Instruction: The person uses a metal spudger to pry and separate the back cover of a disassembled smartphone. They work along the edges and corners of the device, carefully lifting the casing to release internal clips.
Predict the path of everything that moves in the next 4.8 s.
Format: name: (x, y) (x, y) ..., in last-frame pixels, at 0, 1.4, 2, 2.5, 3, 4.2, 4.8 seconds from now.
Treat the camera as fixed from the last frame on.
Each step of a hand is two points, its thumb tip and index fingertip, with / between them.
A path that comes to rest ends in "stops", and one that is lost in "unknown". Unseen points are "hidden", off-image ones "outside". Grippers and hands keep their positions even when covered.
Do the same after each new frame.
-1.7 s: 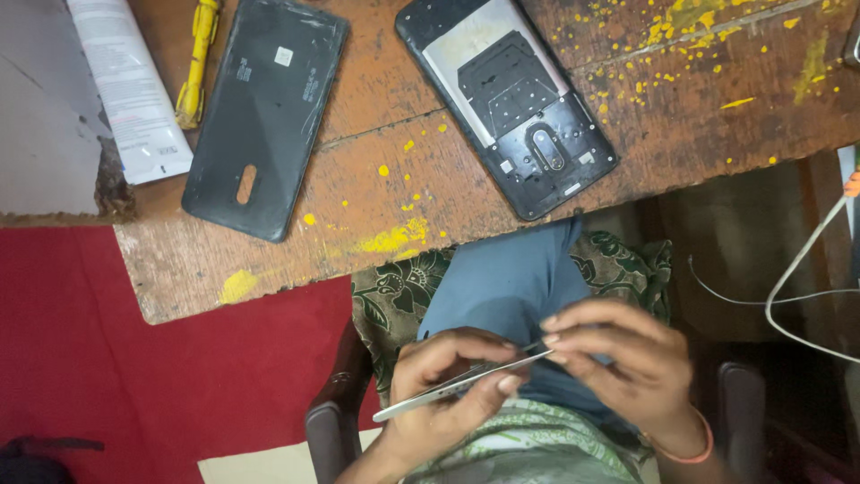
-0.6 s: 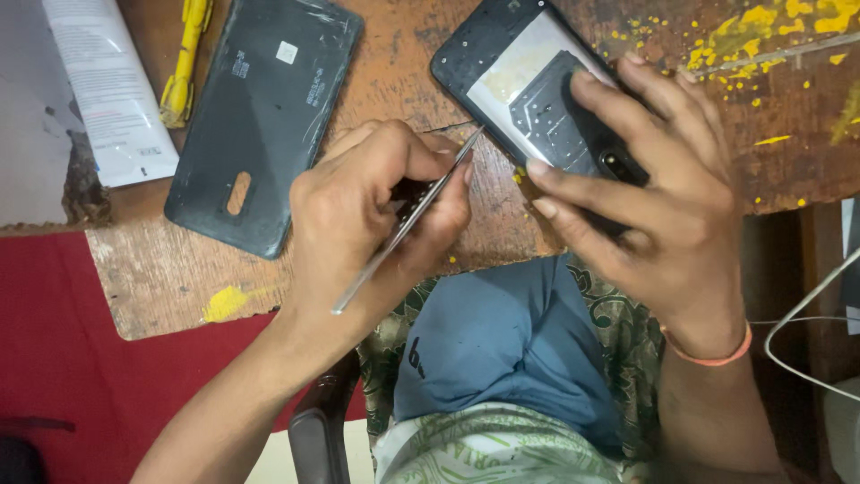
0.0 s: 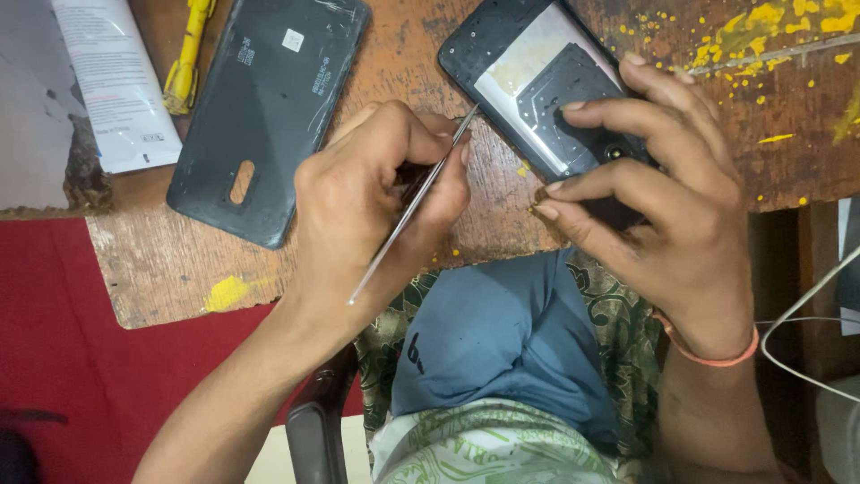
metal tweezers (pry tool): (413, 207) (438, 268) (440, 283) (475, 291) (459, 277) (453, 248) (449, 229)
left hand: (460, 170)/(434, 170) (495, 226)/(487, 212) (502, 244)/(493, 228) (494, 259)/(491, 247) (504, 261)/(499, 262) (484, 194)/(470, 193) (485, 185)/(464, 184)
right hand: (545, 212)/(575, 190) (567, 213)/(610, 108) (569, 213)/(598, 115) (585, 237)/(594, 113) (597, 251)/(599, 111) (554, 226)/(578, 116) (553, 225)/(579, 115)

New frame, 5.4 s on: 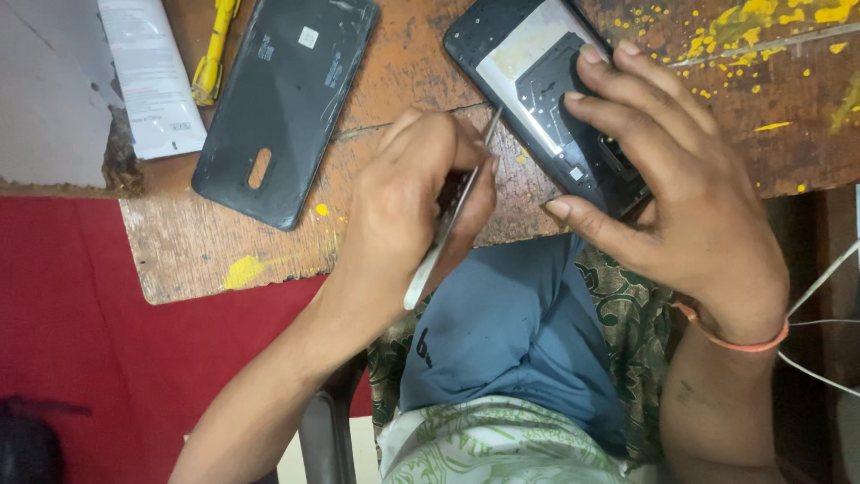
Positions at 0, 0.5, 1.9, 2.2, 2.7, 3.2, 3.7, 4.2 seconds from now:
opened black smartphone: (554, 94) (555, 95) (563, 136) (563, 138) (567, 134) (506, 160) (503, 166) (505, 167)
metal tweezers (pry tool): (454, 211) (451, 207) (461, 164) (469, 175) (486, 175) (439, 123) (450, 154) (452, 162)
left hand: (483, 169)/(465, 169) (479, 169)/(455, 172) (489, 128)/(465, 114) (496, 135)/(472, 122) (509, 140)/(486, 120) (484, 102)/(459, 83) (502, 112)/(492, 87) (492, 120)/(480, 94)
right hand: (553, 214)/(576, 106) (553, 213)/(576, 107) (539, 222)/(571, 147) (539, 220)/(569, 150) (529, 223)/(569, 146) (495, 274)/(560, 111) (484, 243)/(567, 90) (485, 245)/(567, 88)

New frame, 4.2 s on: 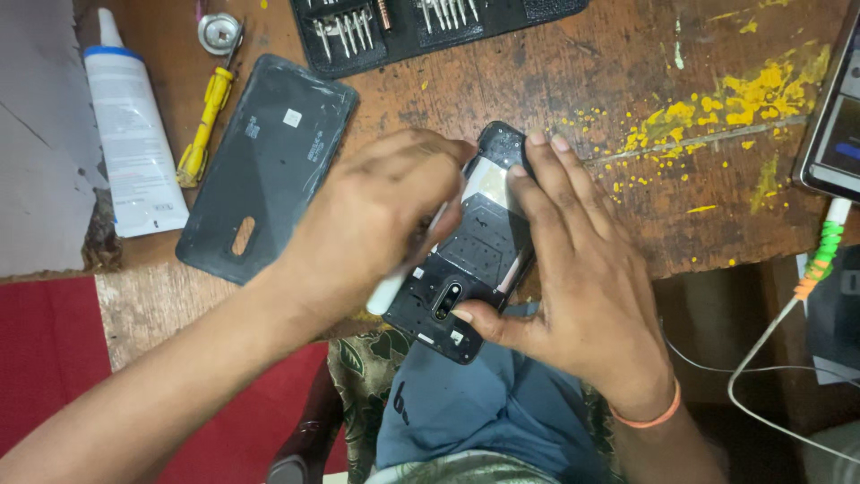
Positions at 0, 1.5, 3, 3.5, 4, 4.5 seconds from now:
opened black smartphone: (470, 242) (491, 256) stops
metal tweezers (pry tool): (422, 239) (406, 287) (419, 228) (428, 235) (413, 219) (400, 210)
left hand: (458, 202)/(446, 181) (434, 246)/(435, 226) (463, 197)/(448, 186) (450, 202)/(453, 170) (462, 188)/(453, 172) (457, 190)/(441, 169)
right hand: (454, 313)/(523, 174) (491, 331)/(517, 179) (489, 330)/(520, 177) (490, 323)/(523, 179) stops

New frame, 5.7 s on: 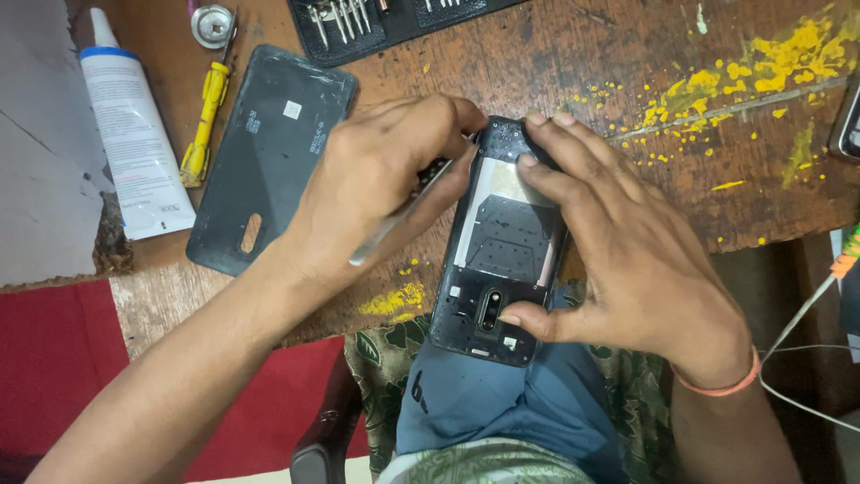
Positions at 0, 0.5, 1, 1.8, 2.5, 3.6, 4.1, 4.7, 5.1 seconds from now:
metal tweezers (pry tool): (414, 200) (387, 182) (385, 173) (410, 221) stops
left hand: (467, 171)/(461, 135) (462, 161)/(435, 150) (460, 159)/(433, 146) (478, 185)/(444, 183) (472, 188)/(447, 183) (476, 187)/(453, 184) (473, 181)/(446, 179) (475, 193)/(449, 188) (479, 189)/(450, 187)

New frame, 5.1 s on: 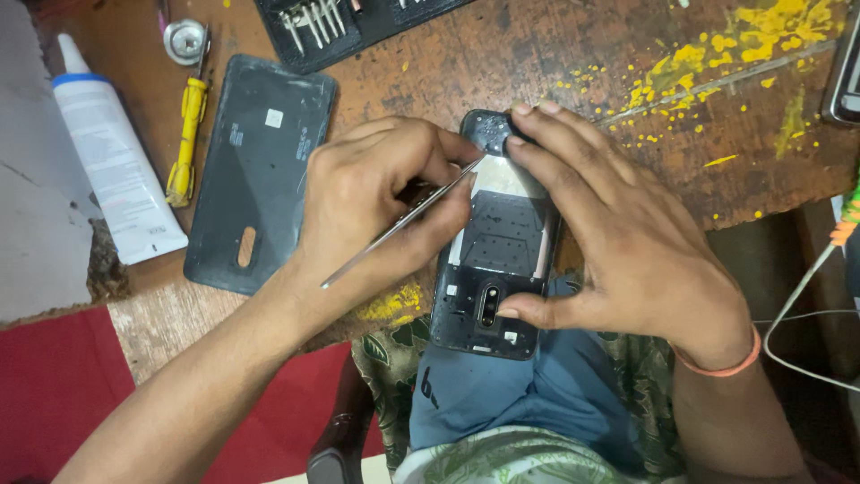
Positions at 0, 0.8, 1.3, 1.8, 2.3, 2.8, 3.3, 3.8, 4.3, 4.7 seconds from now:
metal tweezers (pry tool): (403, 222) (410, 213) (398, 216) (389, 197) (392, 190) (381, 203) (357, 195) (368, 188) (373, 184) (379, 187)
left hand: (465, 184)/(435, 184) (464, 177)/(436, 183) (461, 171)/(432, 177) (452, 161)/(420, 174) (442, 153)/(419, 154) (443, 155)/(414, 164) (442, 159)/(405, 166) (444, 155)/(412, 159) (440, 154)/(413, 154) (446, 158)/(420, 154)
right hand: (497, 314)/(519, 147) (499, 318)/(537, 128) (498, 316)/(535, 127) (498, 322)/(527, 128) (488, 311)/(519, 128) (489, 310)/(528, 120) stops

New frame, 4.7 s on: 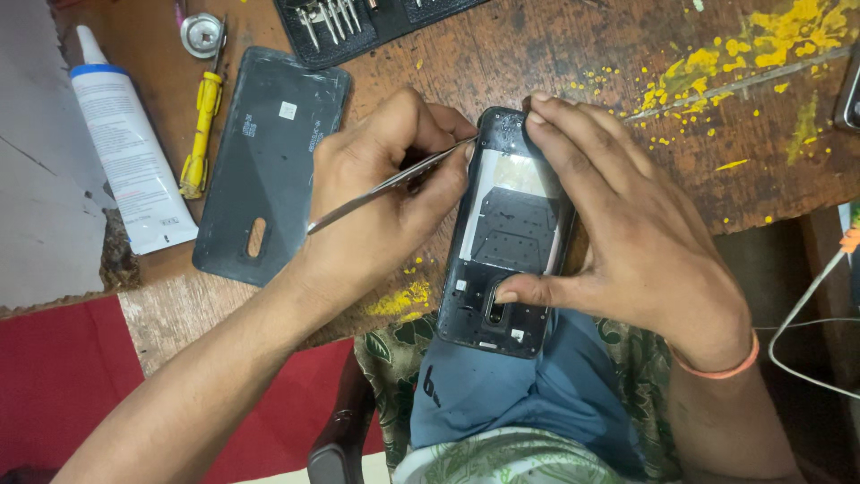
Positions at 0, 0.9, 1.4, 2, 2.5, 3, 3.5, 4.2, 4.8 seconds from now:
opened black smartphone: (508, 233) (511, 237) (510, 237) (512, 237) (512, 238) (509, 238) (510, 226) (507, 230) (487, 226)
metal tweezers (pry tool): (390, 184) (385, 171) (371, 167) (376, 168) (369, 169) (358, 164) (472, 345) (469, 208) (486, 188)
left hand: (457, 157)/(431, 153) (457, 148)/(422, 153) (455, 148)/(422, 156) (457, 148)/(422, 152) (462, 150)/(420, 158) (461, 145)/(425, 150) (583, 315)/(559, 299) (510, 168)/(496, 141) (565, 162)/(538, 152)
right hand: (501, 306)/(541, 123) (504, 304)/(539, 125) (502, 307)/(538, 124) (504, 307)/(540, 124) (503, 306)/(541, 124) (501, 307)/(542, 127) (561, 253)/(581, 195) (482, 316)/(512, 213) (491, 287)/(542, 193)

